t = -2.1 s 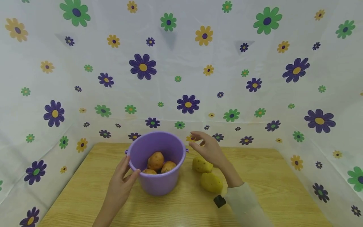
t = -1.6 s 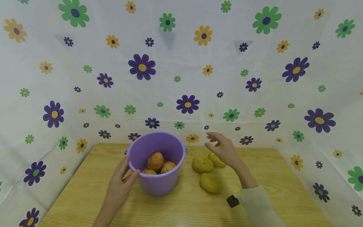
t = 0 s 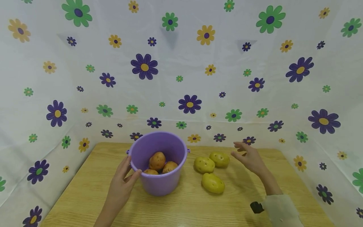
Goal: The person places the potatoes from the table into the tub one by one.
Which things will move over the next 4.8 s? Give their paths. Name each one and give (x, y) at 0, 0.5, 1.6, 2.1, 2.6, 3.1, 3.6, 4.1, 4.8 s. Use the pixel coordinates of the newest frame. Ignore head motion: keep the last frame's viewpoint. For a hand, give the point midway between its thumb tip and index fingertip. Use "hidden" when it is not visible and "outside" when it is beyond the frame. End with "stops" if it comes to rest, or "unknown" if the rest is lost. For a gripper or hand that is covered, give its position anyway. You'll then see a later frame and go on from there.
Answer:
yellow potato: (220, 159) (220, 159) (219, 159) (220, 159) (220, 159) (222, 158) (223, 157) (226, 151) (229, 140)
right hand: (232, 147) (229, 151) (222, 158) (222, 158) (222, 157) (224, 157) (225, 155) (226, 150) (230, 139)

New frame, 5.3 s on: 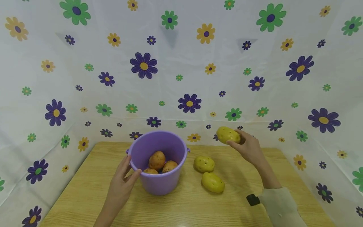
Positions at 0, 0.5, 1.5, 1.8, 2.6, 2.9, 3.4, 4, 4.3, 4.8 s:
yellow potato: (229, 136) (223, 135) (183, 137) (171, 141) (150, 156) (153, 171) stops
right hand: (230, 136) (224, 137) (185, 137) (173, 141) (154, 151) (155, 151) (157, 150) (169, 143) (178, 142) (197, 140)

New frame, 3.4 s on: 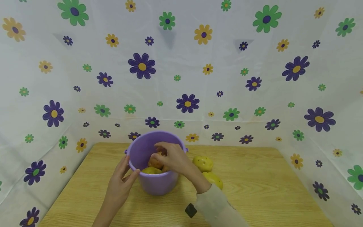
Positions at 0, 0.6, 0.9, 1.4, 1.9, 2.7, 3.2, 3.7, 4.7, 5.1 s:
right hand: (155, 150) (168, 143) (177, 142) (195, 140) (213, 142) (224, 145) (222, 155) (218, 170) (213, 181) (213, 181)

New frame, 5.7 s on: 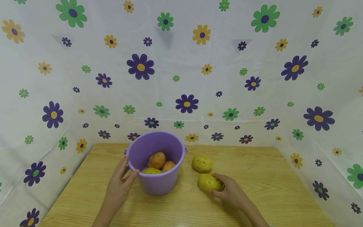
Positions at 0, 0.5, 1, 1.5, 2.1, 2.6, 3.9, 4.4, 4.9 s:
smooth yellow potato: (209, 183) (210, 181) (214, 170) (216, 157) (209, 148) (196, 146) (156, 146) (146, 161) (146, 161)
right hand: (210, 181) (211, 178) (214, 169) (217, 156) (211, 148) (197, 146) (158, 147) stops

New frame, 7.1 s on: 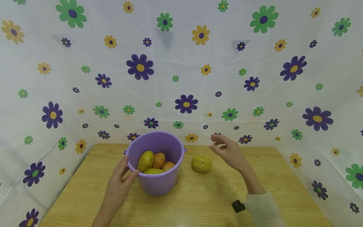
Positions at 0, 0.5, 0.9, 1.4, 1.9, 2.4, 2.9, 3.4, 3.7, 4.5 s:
yellow potato with dark spots: (201, 164) (201, 164) (201, 164) (201, 164) (201, 164) (200, 163) (199, 162) (200, 162) (200, 161) (202, 154)
right hand: (210, 141) (216, 143) (213, 147) (211, 155) (208, 160) (206, 162) (205, 162) (204, 161) (204, 161) (206, 154)

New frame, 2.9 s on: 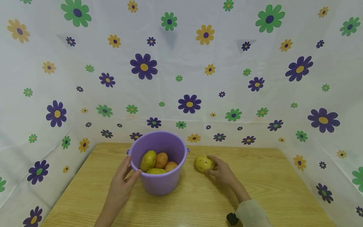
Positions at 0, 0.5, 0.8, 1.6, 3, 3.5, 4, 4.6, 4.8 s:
yellow potato with dark spots: (204, 164) (204, 163) (204, 163) (207, 156) (211, 132) (199, 134) (184, 137) (170, 142) (168, 142)
right hand: (207, 162) (207, 162) (206, 161) (209, 154) (213, 132) (202, 134) (187, 136) (174, 141) (172, 142)

